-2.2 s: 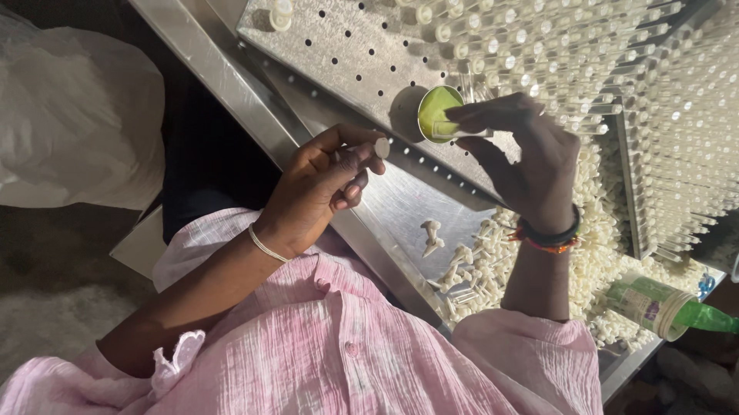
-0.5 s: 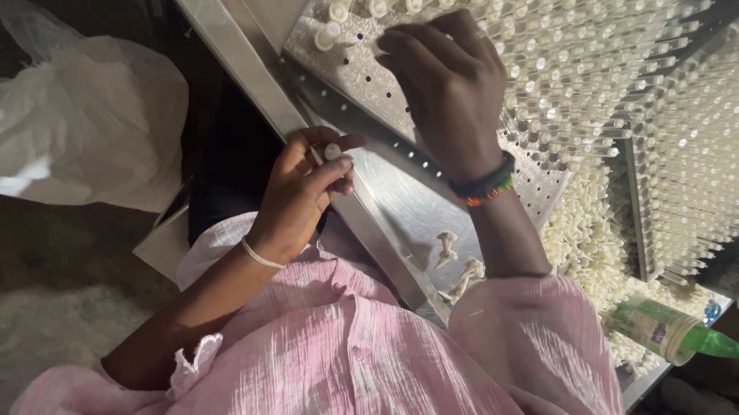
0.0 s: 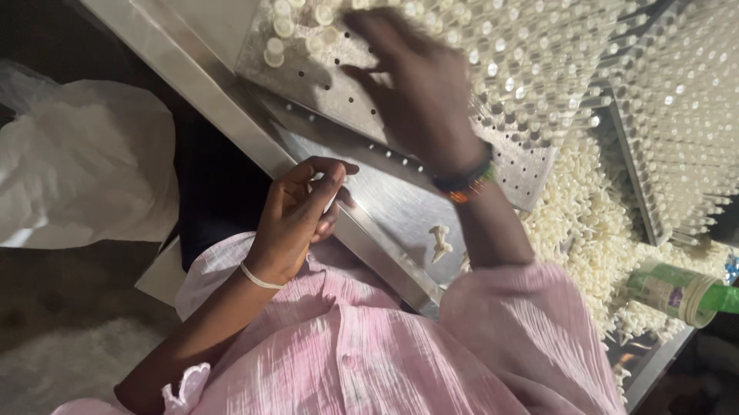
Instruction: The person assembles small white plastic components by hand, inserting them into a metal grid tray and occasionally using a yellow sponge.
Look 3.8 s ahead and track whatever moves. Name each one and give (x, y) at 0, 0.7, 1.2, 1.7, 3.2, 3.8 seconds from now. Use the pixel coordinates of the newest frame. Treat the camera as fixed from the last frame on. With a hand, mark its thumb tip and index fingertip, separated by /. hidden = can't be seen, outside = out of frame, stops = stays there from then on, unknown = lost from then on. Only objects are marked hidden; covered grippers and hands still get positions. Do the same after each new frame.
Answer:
clear plastic tube: hidden (469, 119) (416, 163) (382, 161) hidden hidden
white plastic pin: (343, 176) (372, 177) (379, 177) (358, 166) hidden hidden
clear plastic tube: hidden hidden hidden hidden (463, 136) (400, 167)
left hand: (336, 172)/(348, 176) (366, 189)/(368, 176) (362, 181)/(373, 172) (343, 178)/(351, 167) (364, 169)/(373, 162) (366, 176)/(376, 164)
right hand: (358, 77)/(360, 41) (472, 130)/(470, 120) (430, 170)/(433, 160) (386, 169)/(386, 152) (457, 140)/(464, 117) (407, 175)/(407, 160)

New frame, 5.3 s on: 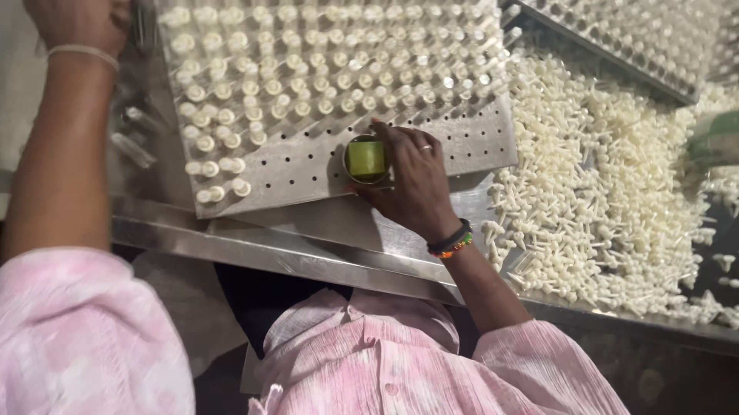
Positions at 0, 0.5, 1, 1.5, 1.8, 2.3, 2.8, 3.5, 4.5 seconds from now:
small metal cup with yellow sponge: (366, 159) (384, 146) (391, 156) (391, 159) (391, 182) stops
bunch of clear plastic tubes: hidden (116, 48) (105, 34) (92, 18) (77, 32) (344, 132) (342, 197) stops
right hand: (354, 189)/(380, 121) (371, 170)/(398, 108) (370, 190)/(407, 116) (365, 196)/(420, 120) (382, 197)/(446, 117) (551, 181)/(590, 163) (541, 216)/(551, 200) (361, 190)/(362, 179) (423, 193)/(417, 179)

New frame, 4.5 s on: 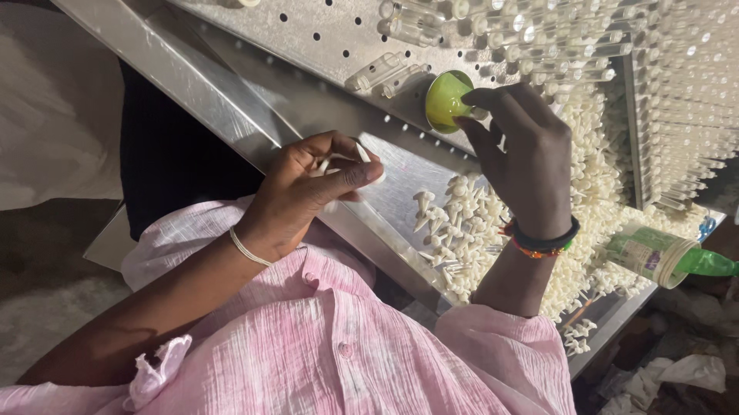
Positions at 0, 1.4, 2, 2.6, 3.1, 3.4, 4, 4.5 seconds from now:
clear plastic tube: hidden hidden (470, 82) (396, 148) hidden hidden hidden hidden
white plastic pin: hidden (314, 159) (346, 148) (376, 148) (324, 51) (283, 12) hidden hidden
white plastic pin: hidden (288, 161) hidden hidden hidden (303, 143) (343, 129) (375, 143)
clear plastic tube: hidden hidden hidden hidden hidden hidden (475, 88) (453, 138)
left hand: (365, 171)/(363, 167) (325, 171)/(311, 150) (336, 159)/(353, 138) (348, 156)/(366, 141) (308, 142)/(307, 121) (310, 150)/(309, 132) (336, 152)/(346, 113) (348, 151)/(364, 134)
right hand: (464, 119)/(474, 96) outside (452, 85)/(475, 65) (402, 162)/(416, 148) (342, 68)/(334, 40) (300, 26)/outside (461, 97)/(484, 70) (473, 125)/(491, 114)

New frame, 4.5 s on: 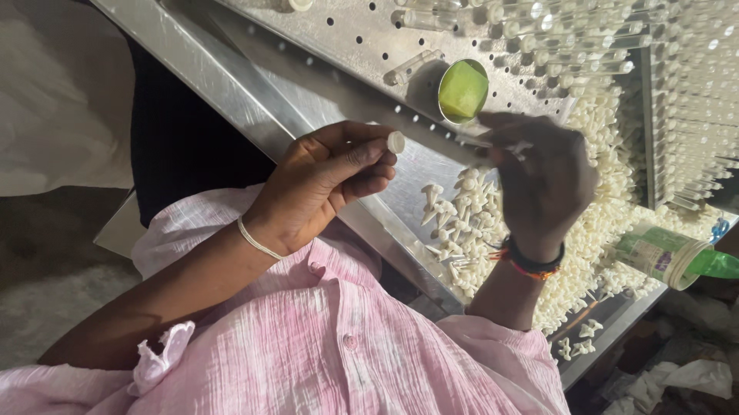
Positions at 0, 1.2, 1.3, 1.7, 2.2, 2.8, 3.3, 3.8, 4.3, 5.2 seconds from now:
bunch of white plastic pins: hidden (459, 223) (441, 223) (446, 181) (393, 185) (384, 165) (375, 159) (365, 162) (353, 160) (344, 148)
clear plastic tube: hidden hidden hidden hidden (523, 98) (467, 155) (440, 98) hidden hidden hidden
clear plastic tube: hidden hidden hidden hidden hidden hidden hidden hidden (498, 69) (431, 141)
left hand: (369, 148)/(385, 132) (437, 257)/(466, 232) (425, 245)/(448, 234) (451, 193)/(468, 176) (422, 158)/(423, 162) (412, 150)/(419, 146) (393, 134)/(404, 129) (388, 140)/(395, 140) (382, 137)/(393, 136) (386, 150)/(398, 135)

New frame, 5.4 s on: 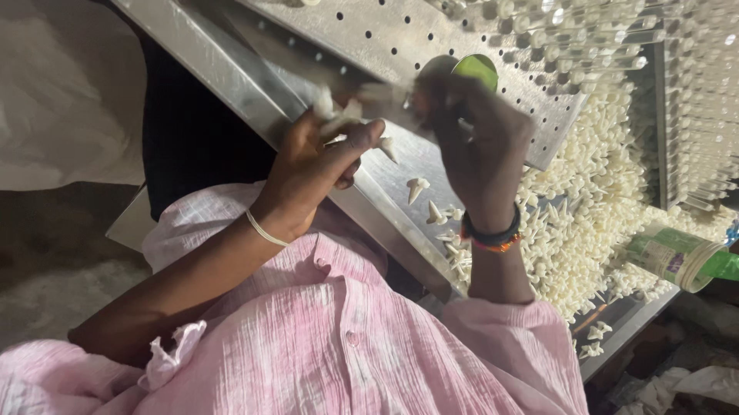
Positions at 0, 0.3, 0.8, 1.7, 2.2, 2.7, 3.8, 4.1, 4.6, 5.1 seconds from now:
bunch of white plastic pins: (337, 113) (338, 163) (324, 170) (345, 173) (329, 149) hidden (418, 181) (427, 168) hidden hidden
clear plastic tube: hidden hidden hidden (493, 110) (407, 131) hidden hidden hidden hidden hidden
clear plastic tube: hidden hidden hidden hidden hidden hidden hidden hidden (538, 114) (436, 149)
left hand: (372, 139)/(374, 122) (343, 126)/(364, 113) (340, 134)/(357, 122) (379, 140)/(390, 126) (372, 150)/(385, 133) (339, 137)/(349, 125) (436, 151)/(447, 164) (443, 176)/(445, 161) (403, 145)/(417, 135) (390, 153)/(404, 141)
right hand: (417, 107)/(418, 90) (358, 17)/outside (426, 23)/outside (476, 112)/(494, 104) (418, 139)/(428, 115) (416, 15)/outside (528, 239)/(567, 227) (454, 239)/(466, 229) (516, 106)/(554, 94) (429, 158)/(446, 148)

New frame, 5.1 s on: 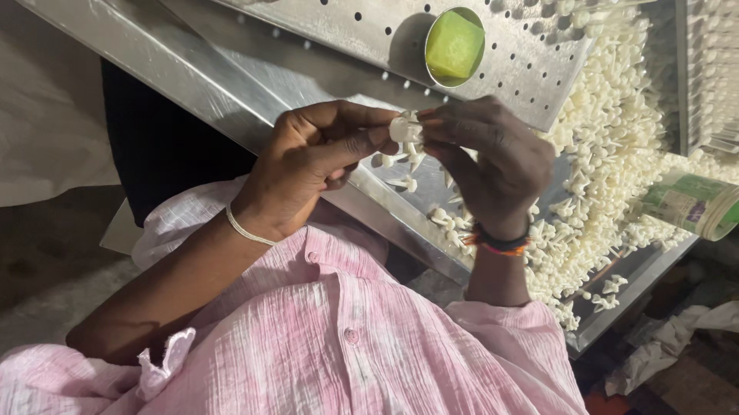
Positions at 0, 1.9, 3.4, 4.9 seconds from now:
right hand: (420, 140)/(435, 128) (392, 196)/(405, 179) (374, 113)/(380, 106) (504, 116)/(520, 100)

